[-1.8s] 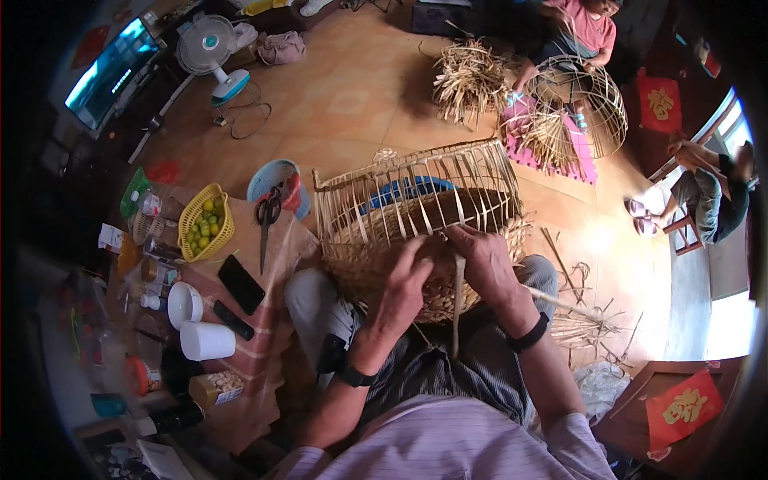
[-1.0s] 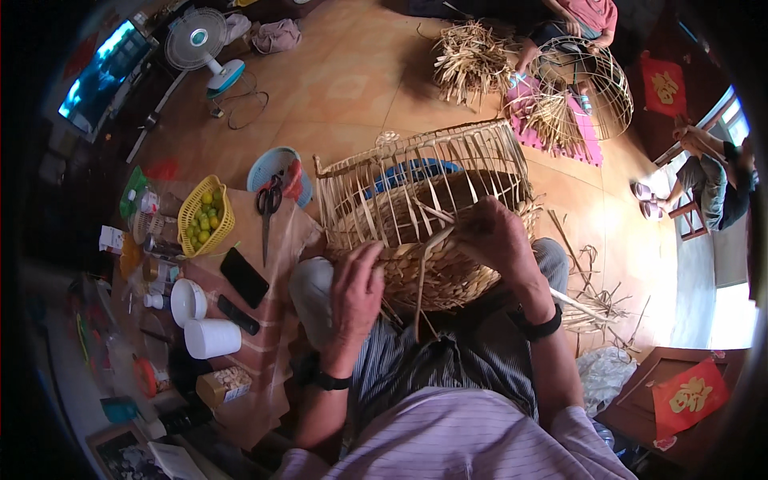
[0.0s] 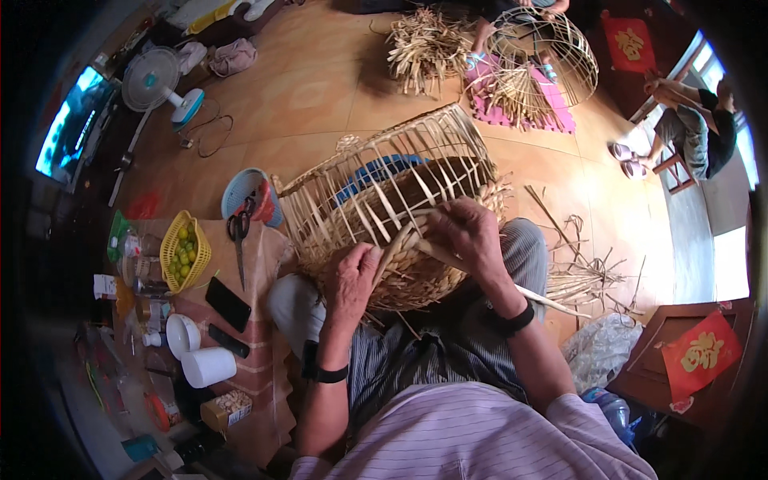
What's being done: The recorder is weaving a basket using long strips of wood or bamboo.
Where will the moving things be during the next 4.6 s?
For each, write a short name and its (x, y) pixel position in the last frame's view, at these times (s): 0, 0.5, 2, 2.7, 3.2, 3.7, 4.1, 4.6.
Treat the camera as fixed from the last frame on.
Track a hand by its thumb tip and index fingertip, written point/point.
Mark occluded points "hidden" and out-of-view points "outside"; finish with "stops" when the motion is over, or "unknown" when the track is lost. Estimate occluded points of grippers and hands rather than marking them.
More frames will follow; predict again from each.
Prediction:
woven basket: (390, 210) (395, 208) (397, 210) (400, 208) (413, 217) (388, 219) stops
thick straw strip: (462, 264) (457, 260) (468, 277) (410, 308) (410, 308) (411, 299) (438, 306) (494, 171)
short straw strip: (386, 258) (385, 259) (461, 228) (433, 256) (433, 256) (469, 261) (464, 258) (429, 256)
left hand: (378, 250)/(375, 255) (369, 249)/(364, 256) (386, 237)/(384, 255) (340, 251)/(336, 237) (356, 243)/(353, 250) (349, 261)/(359, 243) (365, 272)/(370, 244) (380, 254)/(377, 244)
right hand: (431, 215)/(435, 216) (429, 242)/(443, 230) (494, 159)/(498, 177) (467, 187)/(475, 201) (490, 189)/(491, 203) (425, 307)/(434, 293) (497, 335)/(491, 341) (416, 264)/(432, 231)

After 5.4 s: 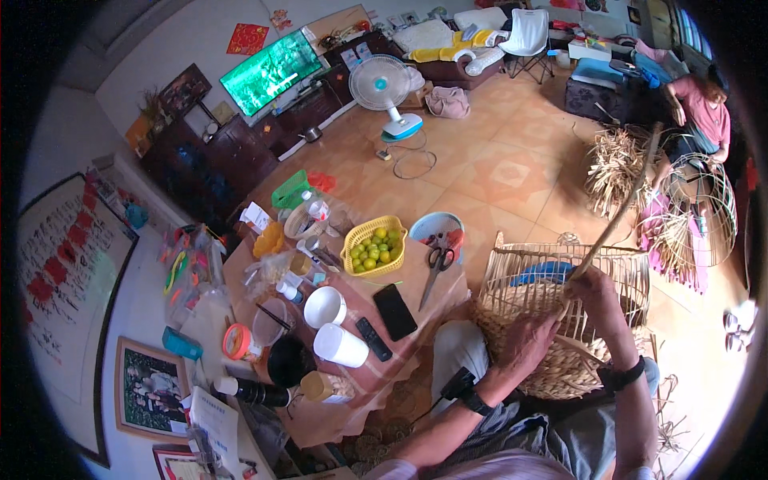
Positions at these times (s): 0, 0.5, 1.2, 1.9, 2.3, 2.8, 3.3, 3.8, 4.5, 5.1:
thick straw strip: (610, 228) (539, 255) (542, 263) (559, 291) (577, 323) (615, 351) (630, 355) (625, 355) (638, 362) (646, 361)
short straw strip: (578, 348) (570, 344) (578, 355) (554, 362) (567, 365) (579, 384) (554, 394) (583, 418) (603, 280) (571, 238)
left hand: (556, 324)/(560, 305) (559, 320)/(558, 312) (553, 320)/(552, 310) (551, 328)/(553, 308) (549, 332)/(552, 312) (533, 326)/(544, 311) (550, 333)/(562, 325) (550, 349)/(565, 336) (554, 336)/(560, 328) (557, 332)/(557, 327)
right hand: (571, 286)/(571, 285) (565, 296)/(570, 293) (581, 311)/(586, 293) (573, 351)/(584, 344) (576, 372)/(573, 374) (654, 360)/(641, 357) (551, 365)/(535, 378) (590, 352)/(581, 358) (572, 341)/(582, 334) (577, 296)/(576, 298)

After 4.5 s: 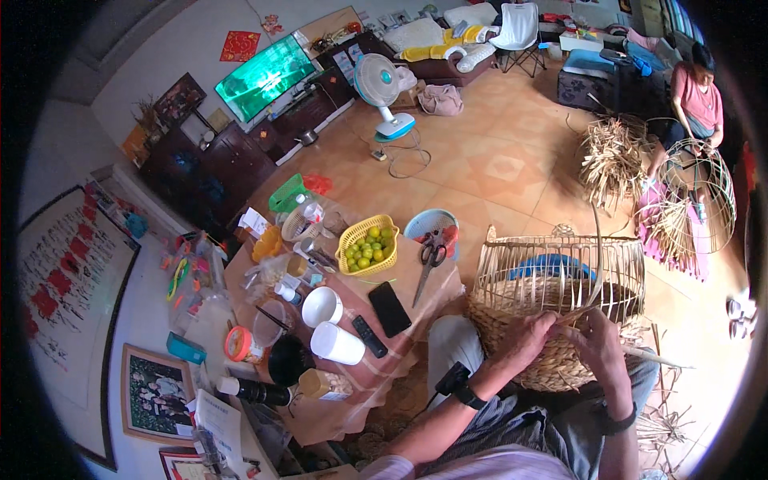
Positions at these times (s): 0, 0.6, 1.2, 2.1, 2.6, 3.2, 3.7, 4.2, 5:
woven basket: (558, 306) (555, 307) (559, 308) (559, 306) (566, 312) (568, 302) (570, 302) (577, 304) (580, 299)
thick straw strip: (636, 353) (644, 352) (655, 354) (580, 351) (587, 365) (582, 374) (580, 366) (577, 359) (573, 404)
short straw strip: (598, 270) (563, 228) (535, 249) (562, 267) (576, 299) (556, 301) (565, 311) (582, 344) (576, 359)
left hand: (550, 328)/(555, 319) (553, 324)/(553, 319) (558, 325)/(560, 321) (564, 321)/(560, 319) (573, 329)/(569, 325) (537, 320)/(551, 310) (554, 325)/(562, 314) (551, 323)/(557, 315) (519, 310)/(522, 295)
right hand: (567, 333)/(578, 326) (571, 287)/(570, 289) (569, 285)/(572, 285) (580, 324)/(588, 321) (598, 329)/(608, 323) (575, 346)/(580, 338) (582, 334)/(582, 340) (582, 362)/(578, 365) (598, 457)/(592, 459)

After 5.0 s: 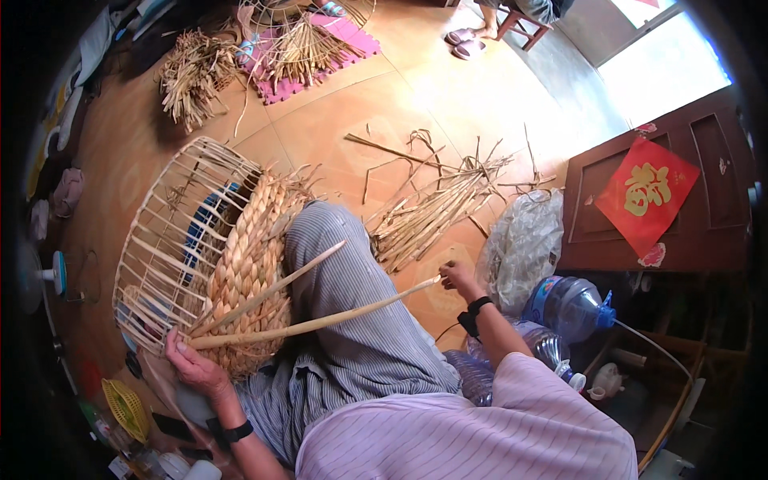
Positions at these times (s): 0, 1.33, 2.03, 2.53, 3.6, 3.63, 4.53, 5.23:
woven basket: (210, 254) (206, 258) (184, 284) (185, 289) (183, 289) (183, 291) (192, 301) (197, 296)
thick straw strip: (318, 322) (288, 319) (262, 338) (324, 292) (336, 326) (333, 327) (297, 278) (242, 310)
short straw strip: (274, 288) (284, 303) (268, 289) (302, 268) (297, 272) (296, 273) hidden hidden
long curved straw strip: hidden hidden (336, 188) (371, 271) (341, 223) (339, 231) (293, 234) (251, 199)
left hand: (179, 345)/(170, 329) (188, 352)/(185, 336) (198, 328)/(188, 319) (202, 325)/(197, 315) (211, 323)/(184, 311) (210, 323)/(184, 311) (214, 313)/(201, 303) (216, 312)/(207, 297)
right hand: (438, 266)/(437, 271) (409, 253)/(413, 252) (336, 205)/(322, 185) (213, 323)/(203, 310) (202, 316)/(198, 307) (200, 316)/(196, 306) (225, 312)/(215, 300) (222, 307)/(202, 299)

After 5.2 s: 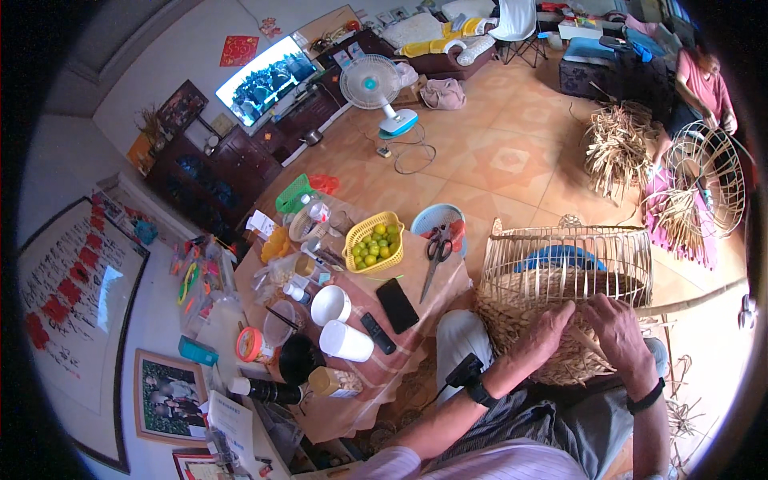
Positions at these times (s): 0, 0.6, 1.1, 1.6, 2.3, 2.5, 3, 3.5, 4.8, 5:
woven basket: (564, 300) (572, 294) (574, 295) (573, 295) (571, 294) (574, 295) (569, 297) (566, 298) (569, 293) (579, 291)
thick straw strip: (590, 344) (580, 344) (583, 350) (564, 382) (659, 295) (667, 307) (621, 218) (559, 239) (590, 307) (588, 305)
long curved straw strip: (666, 308) (651, 334) (659, 331) (662, 327) (665, 329) (674, 335) (698, 325) (684, 317) (592, 341) (661, 378)
left hand: (560, 322)/(569, 309) (564, 319)/(573, 312) (565, 319)/(572, 314) (566, 321)/(571, 316) (567, 326)/(569, 317) (567, 321)/(569, 316) (568, 325)/(570, 296) (577, 311)/(575, 303) (569, 322)/(569, 296) (557, 321)/(566, 300)
right hand: (589, 329)/(588, 312) (590, 344)/(589, 322) (582, 362)/(594, 349) (553, 377)/(557, 366) (591, 350)/(599, 341) (599, 327)/(601, 325) (586, 258)/(585, 260) (582, 267)/(580, 263) (606, 358)/(615, 351) (602, 348)/(612, 337)

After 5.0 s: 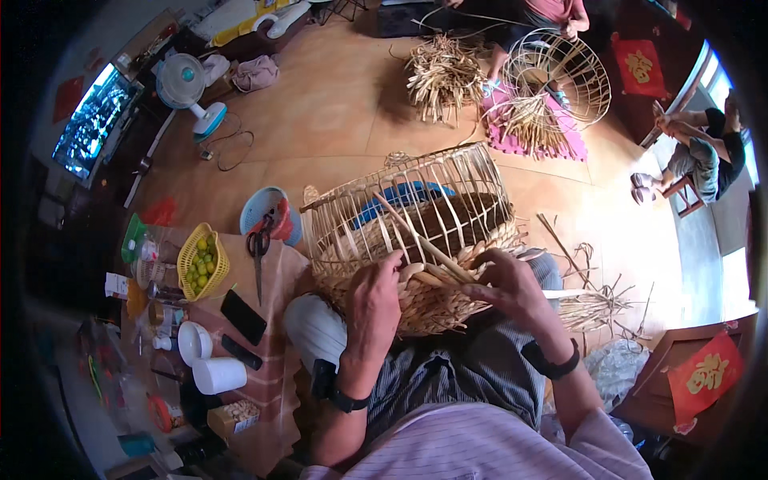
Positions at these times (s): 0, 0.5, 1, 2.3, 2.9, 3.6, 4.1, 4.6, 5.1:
thick straw strip: (430, 247) (449, 249) (520, 259) (467, 274) (452, 323) (458, 310) (468, 290) (525, 294) (460, 321)
long curved straw strip: (558, 294) (460, 294) (483, 308) (545, 175) (538, 158) (441, 137) (348, 120) (240, 173) (234, 241)
left hand: (399, 276)/(399, 251) (408, 274)/(422, 251) (420, 265)/(423, 254) (431, 272)/(423, 257) (426, 266)/(420, 258) (416, 295)/(422, 260) (427, 278)/(428, 266) (423, 267)/(408, 250) (422, 255)/(416, 255)
right hand: (466, 287)/(475, 270) (473, 260)/(465, 269) (535, 240)/(516, 256) (472, 245)/(466, 223) (449, 288)/(453, 277) (424, 252)/(426, 242) (417, 246)/(422, 229) (428, 263)/(426, 252) (444, 265)/(448, 247)

